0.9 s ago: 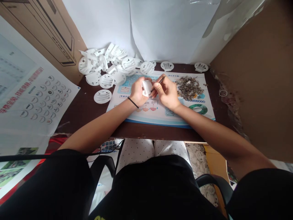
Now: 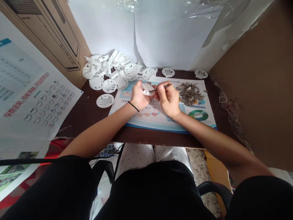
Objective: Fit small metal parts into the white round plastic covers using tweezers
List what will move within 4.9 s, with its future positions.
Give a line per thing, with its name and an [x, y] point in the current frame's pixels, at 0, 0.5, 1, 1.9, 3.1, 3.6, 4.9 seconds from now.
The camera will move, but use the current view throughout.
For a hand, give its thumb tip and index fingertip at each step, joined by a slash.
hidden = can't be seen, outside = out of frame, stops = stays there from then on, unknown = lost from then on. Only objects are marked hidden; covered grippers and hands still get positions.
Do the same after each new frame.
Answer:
white round slotted plastic cover: [148, 89] [149, 90] [150, 96] [148, 90] [153, 95] [153, 97] [150, 92]
metal tweezers: [161, 88] [161, 89] [158, 91] [168, 82] [168, 81] [167, 84] [165, 84]
left hand: [141, 80]/[148, 82] [144, 80]/[148, 83] [147, 86]/[146, 91] [146, 77]/[154, 76] [150, 80]/[160, 88] [148, 81]/[159, 88] [145, 74]/[157, 82]
right hand: [160, 85]/[157, 89] [159, 88]/[155, 93] [153, 92]/[153, 97] [164, 85]/[157, 84] [167, 77]/[160, 84] [164, 82]/[161, 91] [165, 79]/[160, 91]

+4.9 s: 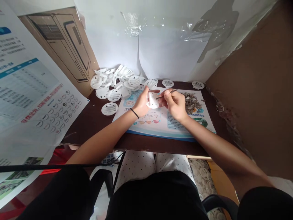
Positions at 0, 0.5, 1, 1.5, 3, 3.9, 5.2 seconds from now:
white round slotted plastic cover: [152, 100] [153, 97] [164, 93] [164, 91] [161, 92] [160, 92] [152, 90]
metal tweezers: [166, 94] [161, 97] hidden hidden hidden hidden [175, 87]
left hand: [147, 85]/[158, 91] [148, 90]/[155, 92] [158, 92]/[162, 96] [158, 91]/[161, 96] [156, 86]/[157, 92] [155, 86]/[156, 91] [145, 81]/[156, 87]
right hand: [166, 89]/[162, 100] [158, 100]/[152, 96] [167, 86]/[165, 91] [171, 81]/[167, 94] [164, 91]/[164, 93] [164, 90]/[164, 94] [169, 84]/[168, 90]

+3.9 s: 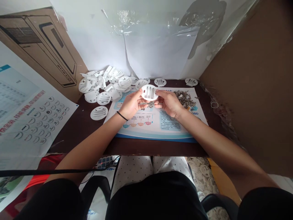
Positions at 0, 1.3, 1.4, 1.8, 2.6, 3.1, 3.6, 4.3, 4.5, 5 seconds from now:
white round slotted plastic cover: [149, 93] [142, 92] [142, 95] [145, 99] [147, 105] stops
metal tweezers: hidden [164, 87] [167, 85] [161, 88] [155, 100] stops
left hand: [144, 87]/[146, 93] [134, 83]/[146, 88] [137, 88]/[148, 89] [144, 93]/[150, 95] [148, 107]/[149, 104] stops
right hand: [154, 90]/[154, 95] [158, 84]/[158, 90] [160, 81]/[161, 90] [161, 79]/[158, 87] [153, 95]/[153, 102] [150, 98]/[152, 103] [151, 97]/[152, 102] [150, 98]/[151, 103] stops

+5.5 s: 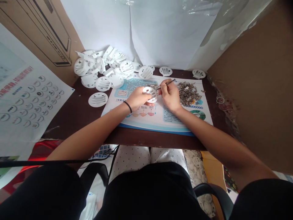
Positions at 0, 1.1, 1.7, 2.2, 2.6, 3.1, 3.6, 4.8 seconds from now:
white round slotted plastic cover: [150, 95] [150, 95] [150, 95] [150, 95] [149, 85] [147, 85] [149, 87] [149, 89]
metal tweezers: [166, 84] [162, 86] [160, 87] [160, 88] hidden hidden hidden hidden
left hand: [151, 97]/[154, 95] [151, 98]/[155, 96] [152, 97]/[154, 95] [154, 97]/[154, 94] [150, 87]/[150, 83] [149, 82]/[149, 87] [152, 84]/[151, 91] [150, 85]/[153, 90]
right hand: [162, 80]/[158, 88] [157, 84]/[156, 90] [156, 84]/[153, 90] [154, 84]/[156, 91] [164, 77]/[161, 87] [153, 85]/[155, 90] [152, 83]/[156, 91] [150, 82]/[154, 90]

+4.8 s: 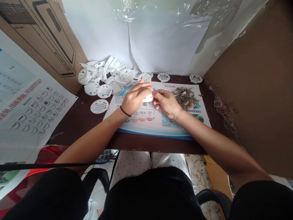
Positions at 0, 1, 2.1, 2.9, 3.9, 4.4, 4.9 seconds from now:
white round slotted plastic cover: [148, 96] [153, 91] [154, 88] [157, 90] [153, 96] [150, 99] [149, 99]
metal tweezers: hidden [167, 89] [172, 83] hidden [167, 88] [165, 95] [163, 96]
left hand: [148, 92]/[151, 97] [147, 85]/[157, 87] [149, 86]/[154, 82] [151, 87]/[157, 89] [147, 87]/[159, 93] [146, 90]/[158, 94] [147, 91]/[158, 94]
right hand: [148, 89]/[152, 96] [158, 87]/[161, 88] [164, 83]/[164, 86] [162, 81]/[165, 87] [170, 74]/[161, 89] [165, 86]/[161, 99] [159, 90]/[158, 100]

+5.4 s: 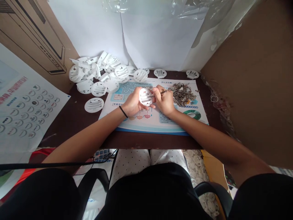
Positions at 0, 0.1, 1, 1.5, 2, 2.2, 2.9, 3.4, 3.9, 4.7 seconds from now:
white round slotted plastic cover: [146, 97] [146, 97] [146, 96] [147, 97] [147, 98] [145, 94] [146, 90] [148, 89] [152, 89] [152, 84]
metal tweezers: [158, 94] [159, 94] [161, 93] [160, 92] [159, 92] [169, 85] [162, 100] stops
left hand: [144, 88]/[156, 91] [144, 88]/[156, 91] [143, 87]/[156, 91] [145, 82]/[158, 91] [145, 82]/[157, 92] [138, 81]/[154, 88] [139, 82]/[151, 84] [141, 81]/[150, 81] [147, 81]/[156, 86] [147, 82]/[153, 86]
right hand: [152, 86]/[153, 98] [152, 86]/[153, 98] [157, 85]/[156, 97] [154, 86]/[154, 97] [154, 86]/[155, 97] [162, 77]/[158, 87] [162, 85]/[154, 85] [153, 79]/[154, 86] [156, 84]/[159, 86] [157, 78]/[162, 83]

